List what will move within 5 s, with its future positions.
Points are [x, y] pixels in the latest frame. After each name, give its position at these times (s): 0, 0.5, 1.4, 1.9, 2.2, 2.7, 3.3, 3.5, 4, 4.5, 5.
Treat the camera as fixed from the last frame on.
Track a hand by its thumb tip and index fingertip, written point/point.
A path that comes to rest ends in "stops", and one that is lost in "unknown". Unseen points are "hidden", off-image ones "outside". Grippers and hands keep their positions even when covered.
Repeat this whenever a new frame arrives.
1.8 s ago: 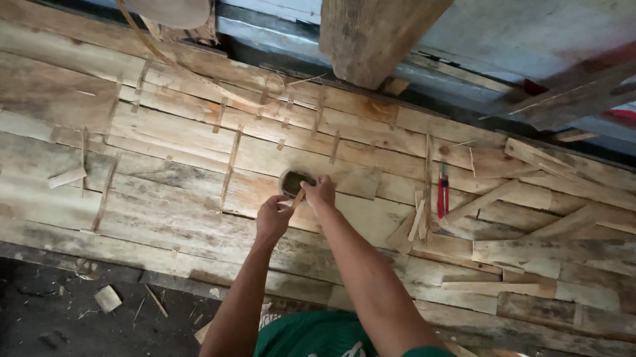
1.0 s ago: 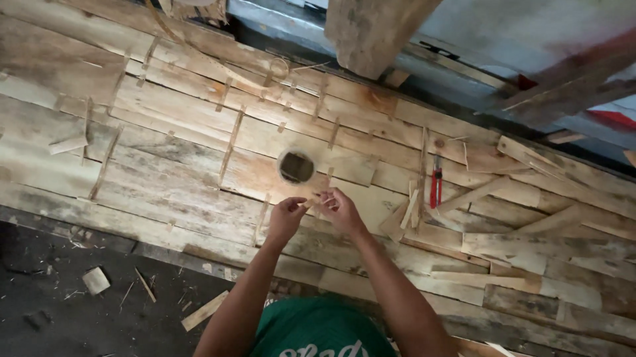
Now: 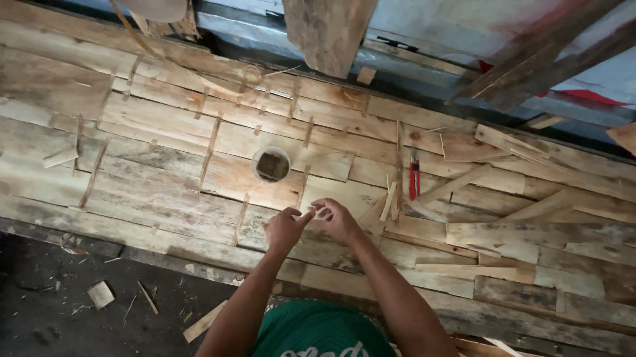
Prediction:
strip of brown paper tape: [309, 213] [319, 212] [324, 209] [324, 206] [325, 201] [328, 190] [337, 152] [339, 141] [334, 136] stops
left hand: [314, 214]/[298, 214] [312, 212]/[298, 214] [321, 217]/[322, 224] [318, 215]/[316, 222] [318, 213]/[317, 219] [321, 201]/[320, 206] [333, 165]/[333, 165] [336, 156]/[332, 153] [333, 147]/[326, 146] stops
right hand: [311, 221]/[313, 204] [323, 204]/[322, 201] [327, 198]/[327, 196] [332, 194]/[333, 194] [332, 189]/[334, 189] [335, 174]/[336, 172] [341, 132]/[343, 133] [343, 124]/[345, 125] [337, 117]/[339, 118] stops

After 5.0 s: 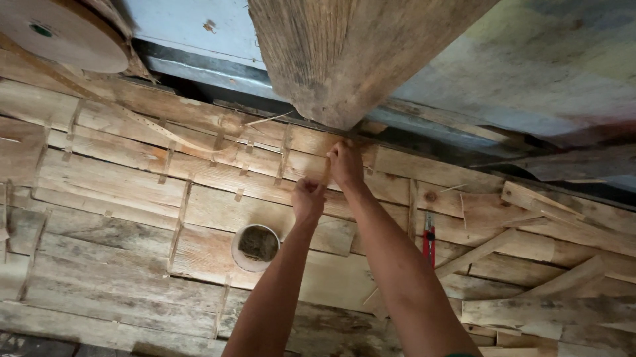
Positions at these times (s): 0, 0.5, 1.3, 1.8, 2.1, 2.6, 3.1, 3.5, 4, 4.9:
strip of brown paper tape: [326, 173] [325, 169] [330, 163] [330, 162] [331, 163] [329, 170] [325, 172] [324, 175] [328, 220] [317, 223]
left hand: [324, 183]/[318, 185] [323, 181]/[318, 183] [323, 179]/[323, 182] [326, 180]/[325, 183] [332, 179]/[331, 180] [343, 194]/[341, 192] [338, 195]/[338, 197] [337, 196]/[338, 197] [335, 232]/[333, 229] [323, 232]/[322, 231]
right hand: [329, 152]/[333, 154] [328, 149]/[337, 146] [326, 159]/[339, 146] [325, 160]/[340, 147] [325, 159]/[338, 146] [325, 159]/[337, 145] [324, 165]/[337, 146] [326, 153]/[338, 147] [328, 149]/[338, 148] [336, 151]/[337, 150]

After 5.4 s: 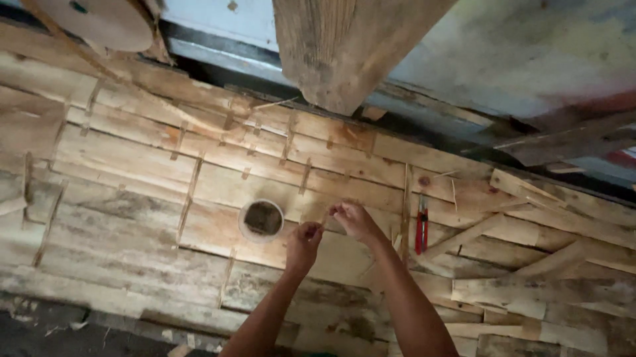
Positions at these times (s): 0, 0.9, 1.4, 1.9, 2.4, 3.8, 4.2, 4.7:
small plastic cup with dark sponge: [261, 220] [261, 220] [261, 220] [253, 218] [243, 209] [185, 212] stops
strip of brown paper tape: [326, 218] [316, 243] [312, 242] [323, 240] [321, 241] [278, 231] [275, 227] [270, 222]
left hand: [320, 229]/[318, 228] [310, 251]/[307, 249] [295, 242]/[291, 240] [263, 221]/[252, 223] [248, 215]/[238, 216] [268, 238]/[261, 232] [265, 235]/[260, 234] [262, 230]/[259, 231]
right hand: [336, 212]/[332, 213] [322, 242]/[325, 242] [320, 242]/[322, 239] [322, 242]/[325, 240] [321, 243]/[323, 243] [288, 229]/[291, 225] [284, 226]/[288, 224] [275, 218]/[281, 217]

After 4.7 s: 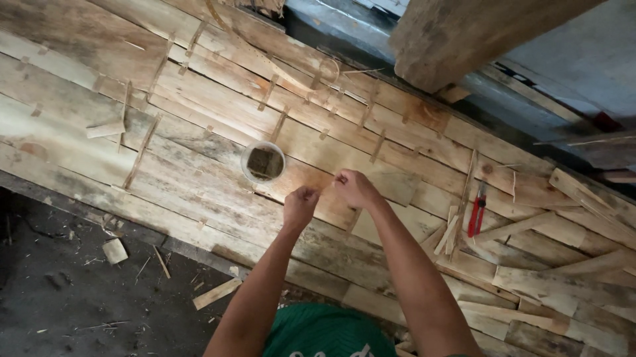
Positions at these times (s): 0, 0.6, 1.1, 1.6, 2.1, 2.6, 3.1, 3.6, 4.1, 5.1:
strip of brown paper tape: [327, 186] [319, 177] [319, 175] [322, 178] [320, 177] [318, 175] [318, 173] hidden hidden [313, 183]
left hand: [318, 193]/[314, 193] [315, 184]/[316, 190] [316, 184]/[316, 190] [315, 184]/[316, 190] [314, 184]/[315, 189] [316, 183]/[312, 185] [318, 174]/[315, 184] [317, 185]/[315, 179] [326, 195]/[323, 185] [317, 199]/[314, 196]
right hand: [334, 184]/[337, 183] [323, 168]/[327, 167] [325, 165]/[329, 163] [322, 167]/[332, 164] [317, 173]/[330, 161] [315, 173]/[329, 160] [315, 173]/[328, 160] [314, 173]/[328, 156] [313, 173]/[328, 155] [318, 165]/[330, 160]

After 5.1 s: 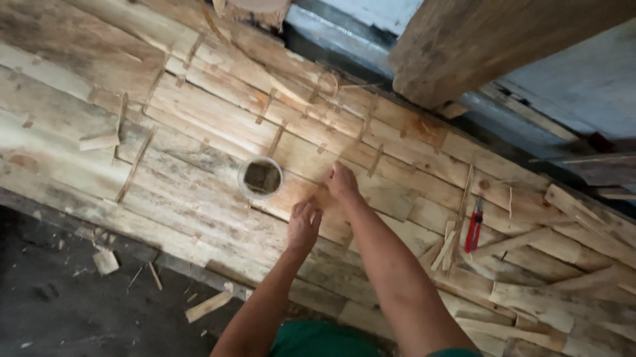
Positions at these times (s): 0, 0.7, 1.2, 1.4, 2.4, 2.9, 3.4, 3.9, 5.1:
strip of brown paper tape: [316, 196] [324, 207] [332, 229] [335, 238] [394, 244] [385, 246] [378, 257] [363, 261] [372, 255]
left hand: [320, 213]/[317, 209] [322, 215]/[316, 211] [329, 235]/[324, 234] [333, 241]/[328, 239] [336, 250]/[334, 244] [348, 257]/[352, 237] [330, 254]/[339, 243] [323, 259]/[322, 239] [325, 250]/[333, 237]
right hand: [321, 177]/[332, 172] [334, 201]/[329, 202] [336, 230]/[337, 229] [339, 240]/[341, 238] [396, 243]/[395, 244] [387, 247]/[390, 246] [382, 256]/[385, 253] [367, 261]/[370, 259] [375, 254]/[377, 253]

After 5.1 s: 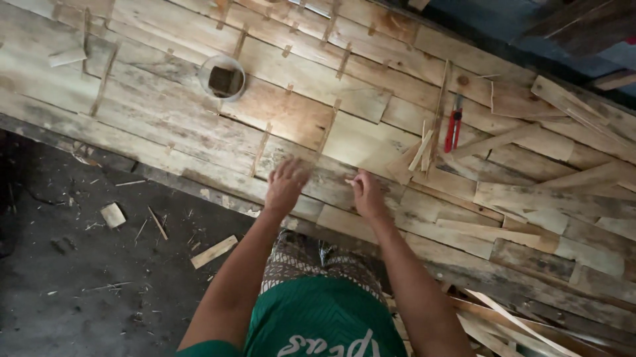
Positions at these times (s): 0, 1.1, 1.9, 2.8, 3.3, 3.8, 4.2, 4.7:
strip of brown paper tape: [350, 181] [314, 193] [305, 195] [305, 193] [306, 192] hidden hidden hidden
left hand: [302, 181]/[310, 168] [297, 192]/[307, 176] [294, 192]/[307, 178] [301, 195]/[308, 177] [301, 196]/[307, 177] [302, 196]/[300, 169] stops
right hand: [352, 180]/[355, 179] [317, 192]/[319, 190] [307, 194]/[308, 192] [305, 193]/[307, 189] [305, 193]/[313, 186] stops

